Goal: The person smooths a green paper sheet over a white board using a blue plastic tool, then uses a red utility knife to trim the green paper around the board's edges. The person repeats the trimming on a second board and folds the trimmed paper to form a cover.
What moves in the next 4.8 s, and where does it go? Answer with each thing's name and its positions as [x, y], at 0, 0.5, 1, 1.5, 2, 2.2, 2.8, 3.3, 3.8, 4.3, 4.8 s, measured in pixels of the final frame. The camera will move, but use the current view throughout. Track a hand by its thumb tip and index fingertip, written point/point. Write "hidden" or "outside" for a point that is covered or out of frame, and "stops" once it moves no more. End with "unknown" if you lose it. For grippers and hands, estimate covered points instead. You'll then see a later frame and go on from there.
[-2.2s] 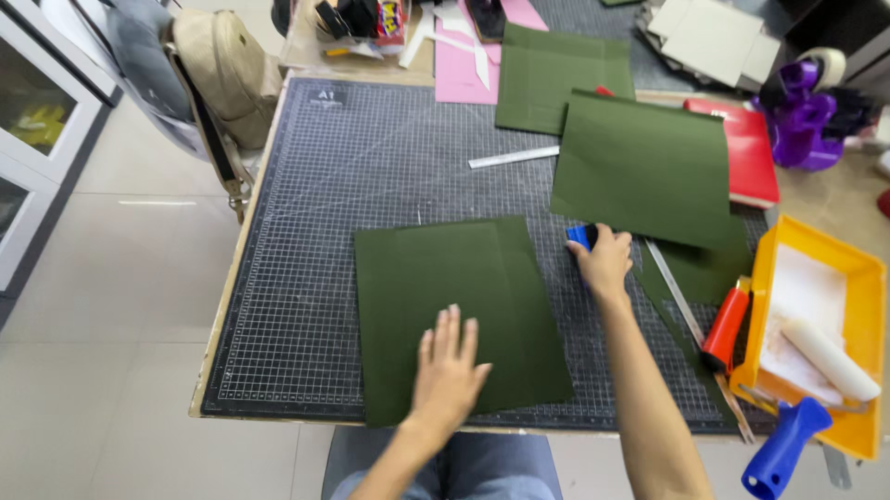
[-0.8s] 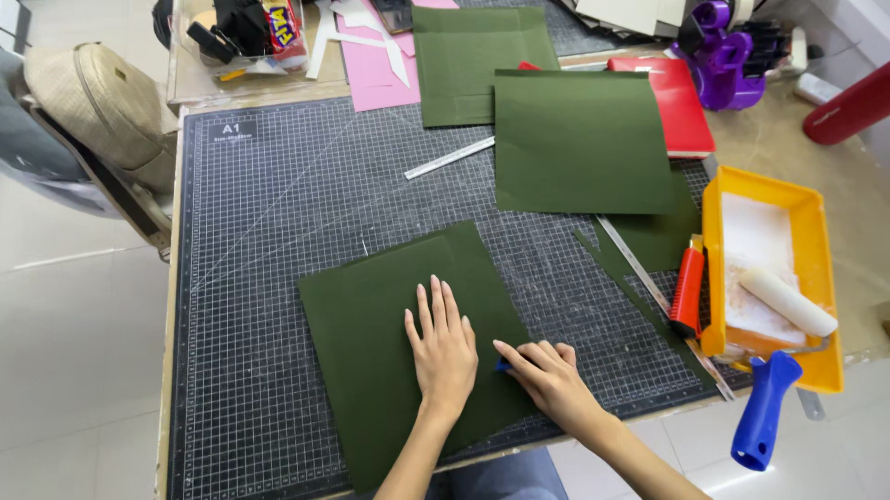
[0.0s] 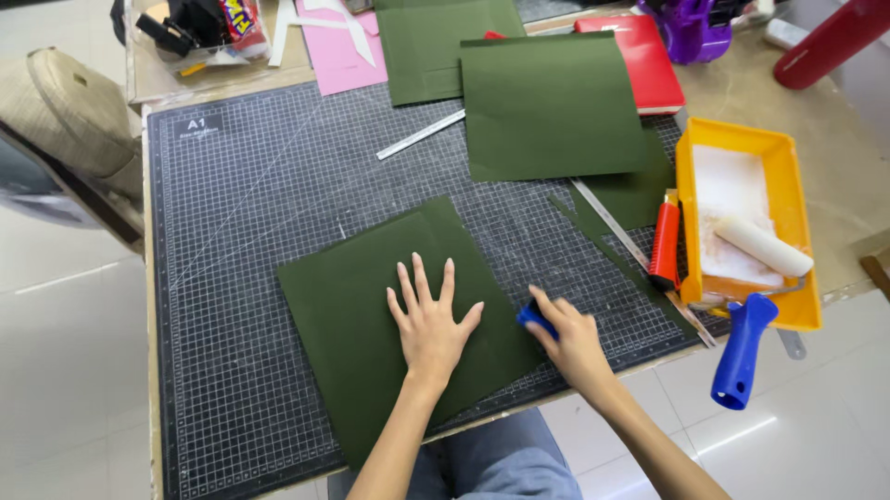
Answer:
blue plastic scraper: [535, 319] [469, 235] [446, 222] [548, 331] [514, 333] [513, 333] [519, 330] [506, 335] [477, 314] [362, 390] [338, 404]
left hand: [480, 303]/[447, 259] [474, 299]/[451, 260] [473, 295]/[451, 255] [463, 292]/[437, 257] [461, 290]/[435, 256] [461, 291]/[437, 256] [460, 291]/[436, 257] [455, 289]/[431, 258] [430, 292]/[413, 262] [418, 471]/[441, 414] [422, 490]/[438, 419]
right hand: [530, 325]/[534, 288] [471, 246]/[459, 217] [444, 233]/[424, 215] [560, 354]/[530, 334] [522, 358]/[496, 335] [527, 358]/[498, 337] [530, 355]/[499, 330] [521, 347]/[505, 321] [486, 320]/[469, 291] [371, 377]/[331, 375] [350, 389]/[313, 387]

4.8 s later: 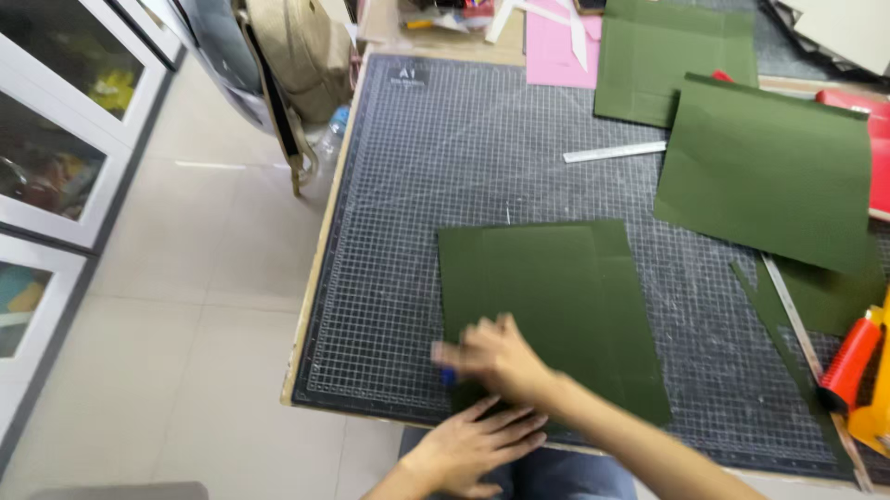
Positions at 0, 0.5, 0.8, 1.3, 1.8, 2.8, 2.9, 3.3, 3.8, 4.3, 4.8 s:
blue plastic scraper: [451, 372] [453, 333] [440, 252] [454, 285] [434, 302] [452, 238] [452, 246] [469, 249] [477, 270] [440, 389] [480, 386]
left hand: [496, 488]/[541, 432] [501, 486]/[540, 432] [460, 354]/[451, 323] [457, 298]/[435, 261] [437, 317]/[420, 278] [447, 243]/[462, 213] [446, 250]/[463, 223] [462, 252]/[480, 225] [462, 278]/[483, 253] [451, 420]/[466, 388] [492, 413]/[506, 380]
right hand: [464, 363]/[435, 347] [470, 330]/[443, 309] [453, 268]/[438, 237] [503, 330]/[504, 295] [498, 323]/[504, 288] [598, 304]/[614, 279] [597, 305]/[614, 281] [597, 305]/[613, 280] [599, 305]/[614, 280] stops

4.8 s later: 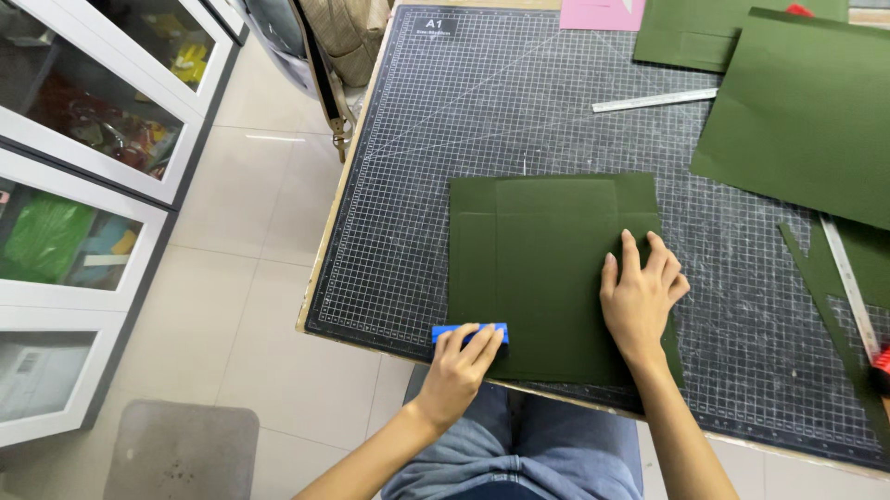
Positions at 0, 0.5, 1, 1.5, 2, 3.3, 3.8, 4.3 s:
green paper sheet glued to white board: [559, 275] [559, 275] [559, 275] [557, 292] [552, 288] [569, 259] [565, 260] [563, 265]
blue plastic scraper: [470, 335] [450, 342] [463, 356] [517, 426] [625, 320] hidden [517, 302] [514, 302]
left hand: [481, 361]/[495, 330] [461, 371]/[474, 338] [476, 384]/[491, 354] [492, 435]/[508, 408] [499, 422]/[511, 401] [514, 386]/[513, 355] [512, 386]/[513, 358] [506, 382]/[511, 356]
right hand: [607, 258]/[624, 234] [607, 260]/[623, 236] [607, 260]/[623, 236] [585, 286]/[594, 260] [614, 324]/[632, 283] [504, 312]/[477, 296] [529, 309]/[512, 281] [525, 309]/[508, 280]

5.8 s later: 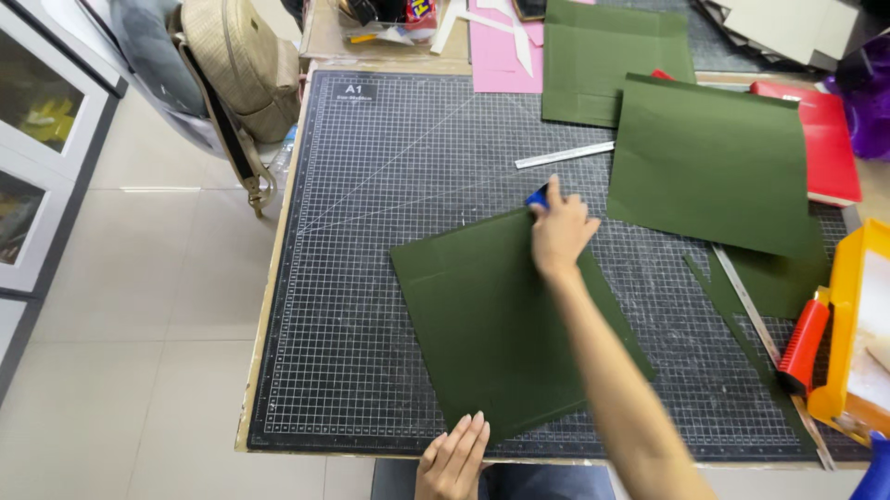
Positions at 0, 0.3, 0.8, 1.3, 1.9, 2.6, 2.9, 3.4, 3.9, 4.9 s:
green paper sheet glued to white board: [517, 322] [474, 375] [484, 351] [494, 345] [489, 335] [496, 330] [516, 308] stops
blue plastic scraper: [540, 199] [472, 252] [528, 256] [481, 276] [550, 362] [512, 388] [528, 400] [507, 385] [476, 372] hidden
left hand: [479, 453]/[483, 426] [482, 470]/[492, 453] [443, 467]/[463, 431] [460, 472]/[469, 450] [432, 430]/[425, 394] [468, 438]/[407, 349] [470, 408]/[423, 312] [466, 420]/[421, 312] [464, 419]/[415, 316] [466, 419]/[398, 331]
right hand: [536, 204]/[548, 173] [492, 259]/[475, 222] [534, 267]/[533, 238] [506, 287]/[493, 249] [563, 371]/[553, 346] [535, 386]/[521, 363] [544, 415]/[522, 401] [502, 414]/[482, 404] [491, 387]/[477, 367] [457, 362]/[431, 345]

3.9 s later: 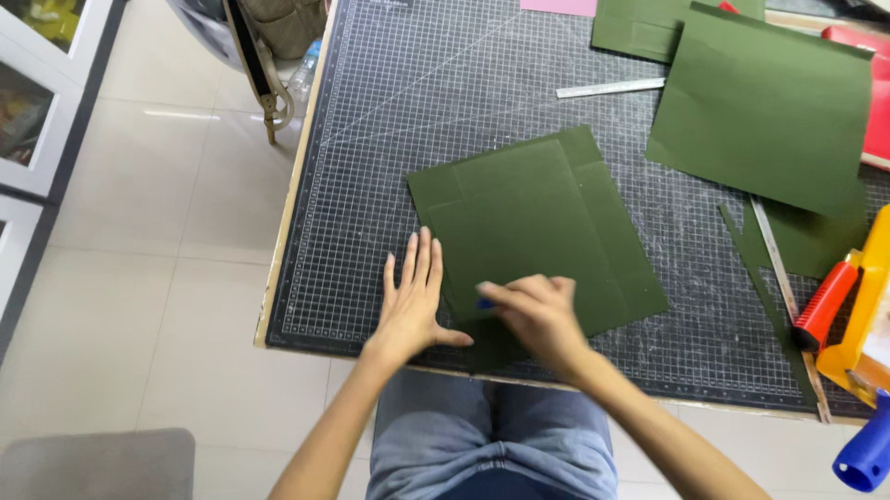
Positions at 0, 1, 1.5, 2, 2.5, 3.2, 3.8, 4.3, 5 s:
green paper sheet glued to white board: [533, 243] [533, 243] [535, 244] [545, 243] [545, 243] [545, 243] [545, 243] [549, 261] [615, 154]
blue plastic scraper: [488, 303] hidden hidden [526, 191] [560, 164] [602, 244] [648, 109] [722, 224] [722, 224]
left hand: [467, 349]/[427, 243] [470, 349]/[409, 257] [464, 349]/[434, 257] [464, 349]/[436, 255] [471, 340]/[412, 256] [466, 346]/[450, 268] [468, 304]/[433, 249] [443, 231]/[438, 230] [543, 250]/[578, 217]
right hand: [500, 320]/[488, 299] [466, 294]/[442, 273] [517, 285]/[494, 259] [547, 195]/[535, 162] [558, 173]/[556, 139] [610, 250]/[603, 217] [652, 113]/[673, 81] [634, 323]/[662, 296] [773, 299]/[833, 300]

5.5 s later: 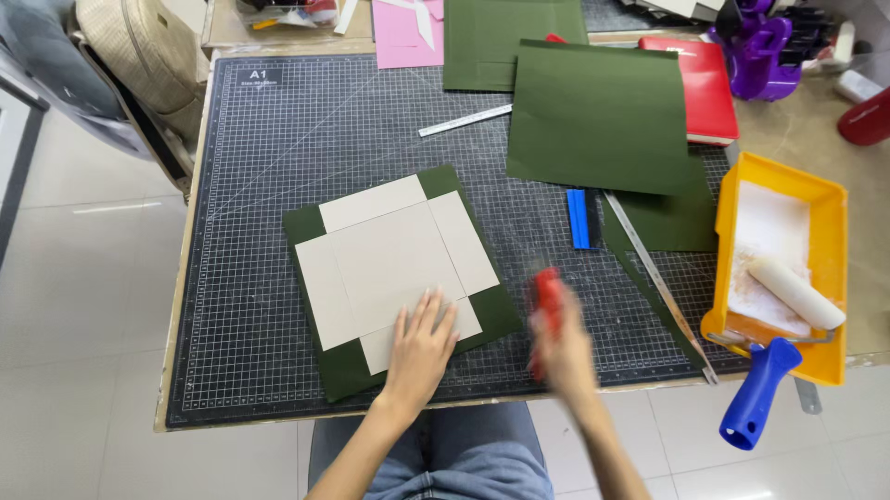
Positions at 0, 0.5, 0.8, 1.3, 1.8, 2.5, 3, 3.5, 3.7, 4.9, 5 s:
green paper sheet glued to white board: [396, 271] [395, 265] [395, 265] [395, 265] [408, 250] [409, 236] [412, 234] [408, 234] [411, 241] [362, 285] [362, 284]
red utility knife: [547, 317] [490, 325] [489, 322] [528, 370] [510, 371] [455, 348] [451, 336] [503, 346] [502, 327] [462, 334] [460, 331]
left hand: [455, 334]/[451, 304] [467, 314]/[454, 275] [468, 314]/[455, 274] [468, 314]/[454, 274] [402, 347]/[387, 284] [429, 346]/[400, 272] [431, 342]/[403, 268] [422, 325]/[381, 264] [362, 286]/[331, 269] [440, 327]/[430, 285] [441, 329]/[430, 285]
right hand: [539, 318]/[559, 284] [493, 346]/[486, 308] [499, 345]/[486, 307] [525, 384]/[519, 336] [504, 373]/[507, 332] [451, 363]/[431, 323] [463, 349]/[436, 314] [494, 359]/[487, 314] [497, 334]/[497, 293] [469, 357]/[459, 318] [466, 356]/[457, 317]

